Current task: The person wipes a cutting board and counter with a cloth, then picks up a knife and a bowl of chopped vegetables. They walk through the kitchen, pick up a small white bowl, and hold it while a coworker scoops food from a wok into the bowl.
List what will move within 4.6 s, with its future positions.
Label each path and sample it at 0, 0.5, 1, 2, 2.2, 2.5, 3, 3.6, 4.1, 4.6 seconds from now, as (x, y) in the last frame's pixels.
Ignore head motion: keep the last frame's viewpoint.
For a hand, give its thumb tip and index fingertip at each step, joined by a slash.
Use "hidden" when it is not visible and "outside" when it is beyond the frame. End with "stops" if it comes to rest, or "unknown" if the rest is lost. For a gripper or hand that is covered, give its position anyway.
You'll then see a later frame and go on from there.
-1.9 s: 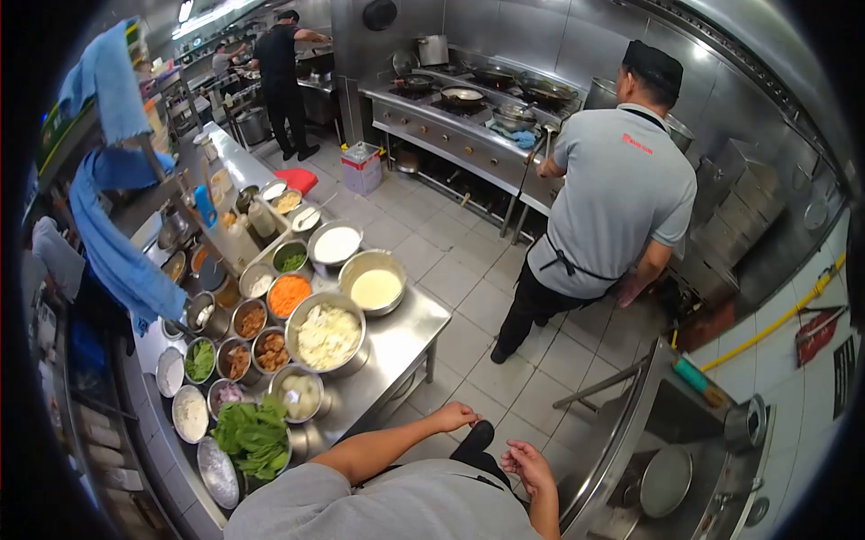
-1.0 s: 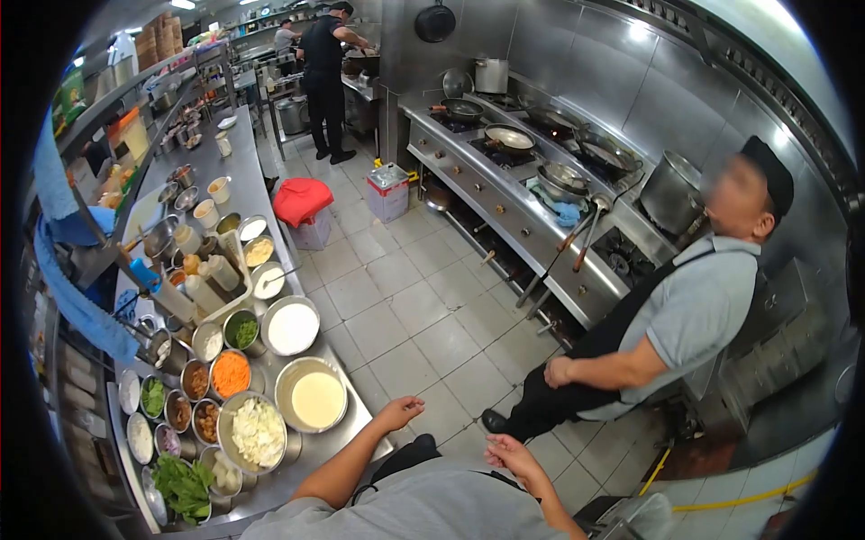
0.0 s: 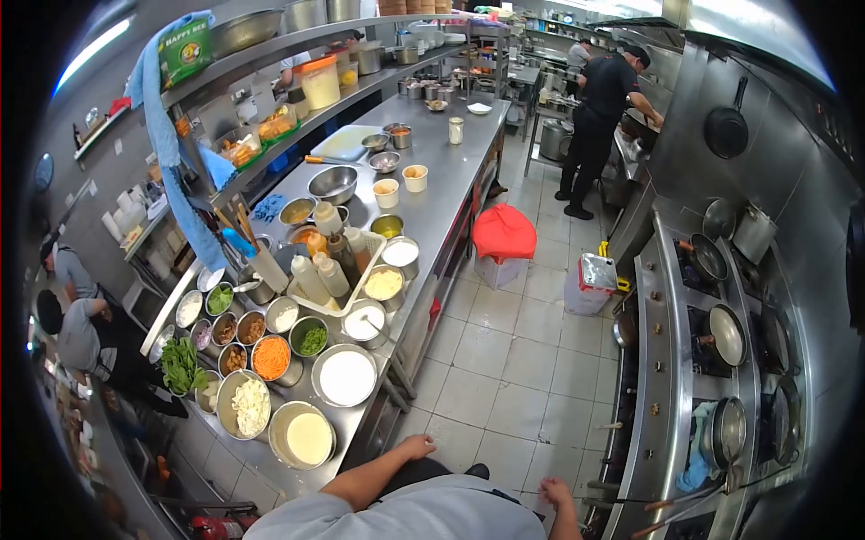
left hand: (436, 451)/(430, 445) (476, 390)/(474, 400) (505, 262)/(501, 267) (541, 209)/(539, 214) (536, 201)/(532, 205) (528, 160)/(526, 164) (502, 118)/(501, 120) (488, 107)/(481, 111) (485, 122)/(482, 125) (486, 119)/(482, 124)
right hand: (539, 486)/(540, 485) (559, 398)/(556, 398) (604, 334)/(603, 338) (602, 195)/(601, 199) (600, 194)/(601, 196) (583, 155)/(585, 157) (526, 112)/(524, 113) (483, 110)/(477, 108) (473, 60)/(467, 57) (469, 79)/(465, 81)

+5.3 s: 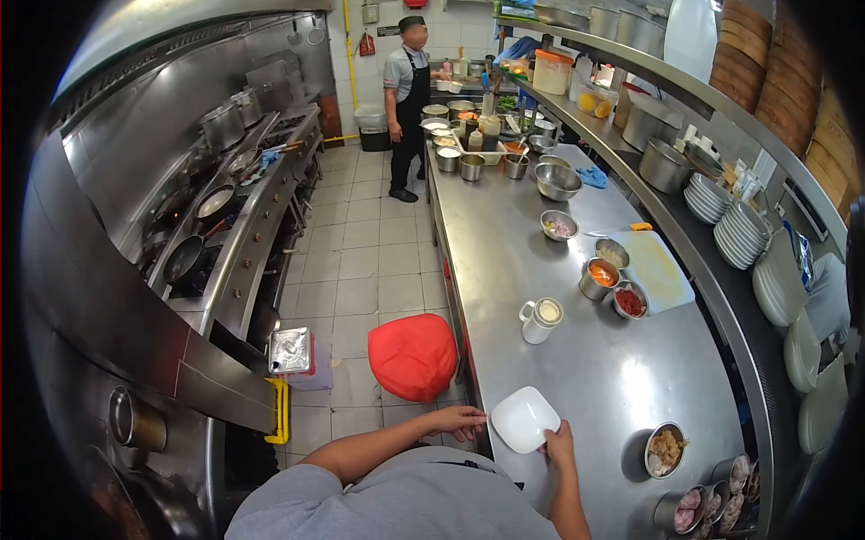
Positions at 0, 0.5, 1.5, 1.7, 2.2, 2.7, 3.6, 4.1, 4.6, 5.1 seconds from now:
small white square bowl: (524, 418) (428, 371) (329, 341) (331, 347) (259, 381) (243, 390) (305, 376) (369, 362) (511, 404) (552, 441)
left hand: (483, 421)/(485, 419) (408, 367)/(419, 367) (312, 343)/(321, 342) (314, 349)/(321, 348) (254, 394)/(256, 389) (237, 403)/(241, 399) (282, 376)/(296, 373) (344, 346)/(357, 351) (478, 372)/(484, 374) (504, 375)/(505, 382)
right hand: (547, 431)/(551, 424) (447, 391)/(460, 383) (530, 246)/(540, 242) (533, 240)/(543, 234) (523, 234)/(530, 231) (325, 285)/(316, 283) (363, 370)/(363, 371) (382, 364)/(386, 360) (513, 425)/(514, 424) (544, 463)/(534, 467)

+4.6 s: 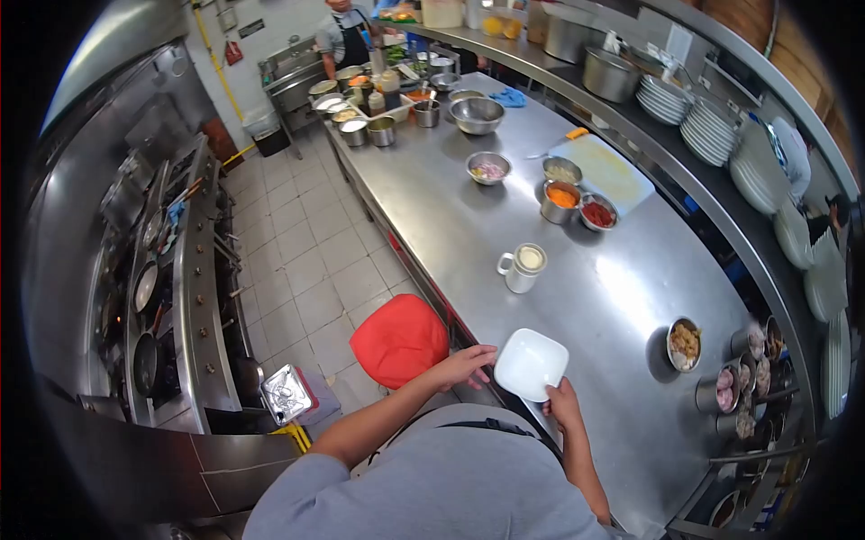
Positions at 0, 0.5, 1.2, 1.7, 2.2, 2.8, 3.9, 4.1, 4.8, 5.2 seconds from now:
small white square bowl: (531, 364) (583, 382) stops
steel bowl of chopped red onion and green vegetables: (488, 169) (488, 169) (488, 168) (465, 165) (458, 181) (450, 190) stops
left hand: (492, 356)/(496, 351) (514, 343)/(517, 347) (480, 167)/(478, 177) (447, 165)/(446, 168) (442, 186)/(440, 188) (439, 226)/(446, 241) (451, 461)/(458, 453) (458, 459)/(455, 451) (467, 485)/(467, 481) (441, 506)/(444, 502)
right hand: (546, 387)/(544, 385) (588, 407)/(579, 413) (539, 473)/(547, 471) (530, 465)/(524, 466) (526, 459)/(524, 461) (492, 491)/(487, 492) (402, 527)/(397, 524) (437, 536)/(434, 535) (324, 466)/(322, 460) (319, 452)/(318, 448)

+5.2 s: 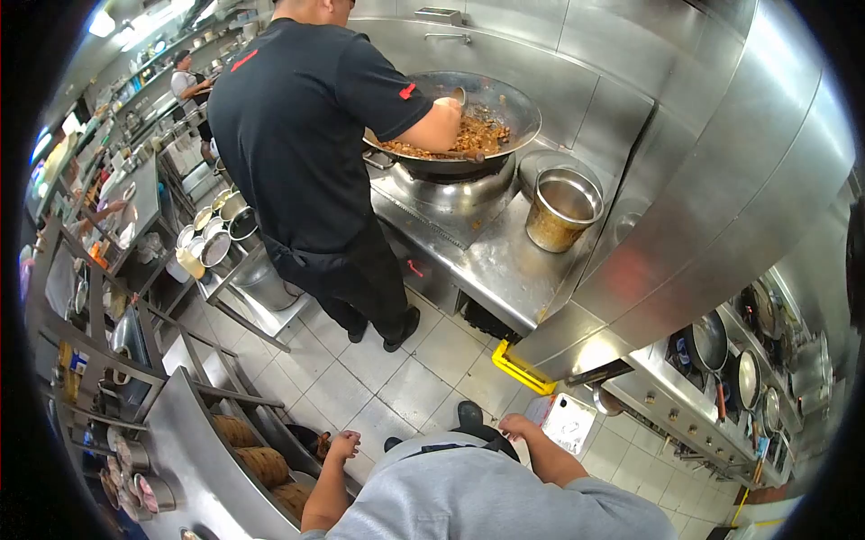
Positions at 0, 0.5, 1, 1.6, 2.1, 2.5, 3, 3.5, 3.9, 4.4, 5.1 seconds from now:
left hand: (360, 435)/(361, 437) (410, 443)/(409, 444) (399, 473)/(401, 477) (446, 523)/(441, 521) (367, 452)/(370, 453) (410, 442)/(409, 442) (439, 458)/(437, 453) (438, 442)/(435, 442) (432, 421)/(430, 424) (419, 433)/(417, 435) (407, 421)/(406, 423)
right hand: (501, 432)/(504, 434) (505, 385)/(507, 387) (488, 375)/(493, 377) (439, 377)/(440, 376) (490, 386)/(492, 385) (518, 407)/(517, 405) (509, 375)/(512, 378) (519, 371)/(522, 374) (538, 381)/(542, 386) (509, 375)/(510, 377) (524, 381)/(528, 387)

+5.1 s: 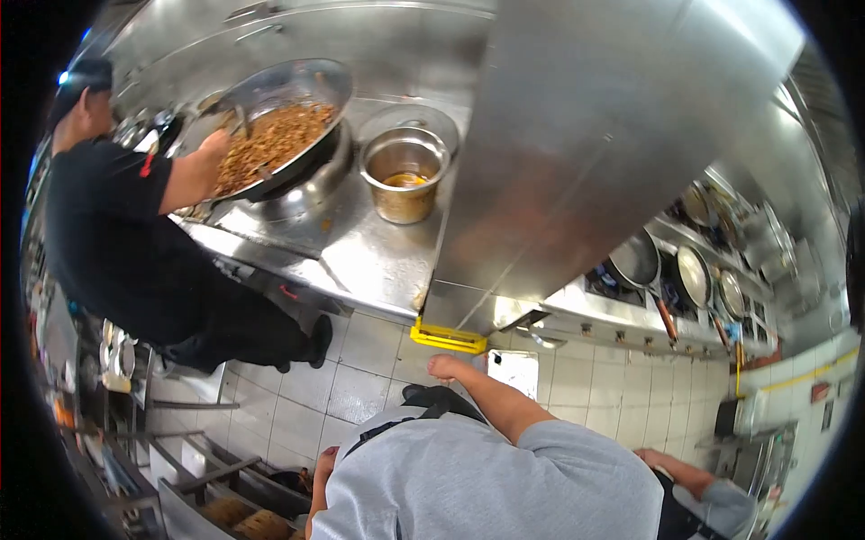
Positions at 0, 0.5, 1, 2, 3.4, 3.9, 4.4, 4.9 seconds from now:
left hand: (341, 448)/(343, 449) (351, 427)/(352, 429) (352, 461)/(353, 460) (334, 475)/(337, 475) (343, 478)/(345, 478) (343, 476)/(345, 476) (345, 470)/(346, 469) (352, 472)/(352, 471)
right hand: (429, 373)/(437, 376) (462, 398)/(462, 399) (454, 426)/(457, 419) (411, 391)/(414, 388) (404, 384)/(408, 383) (405, 381)/(412, 382) (417, 379)/(424, 380) (409, 380)/(414, 378)

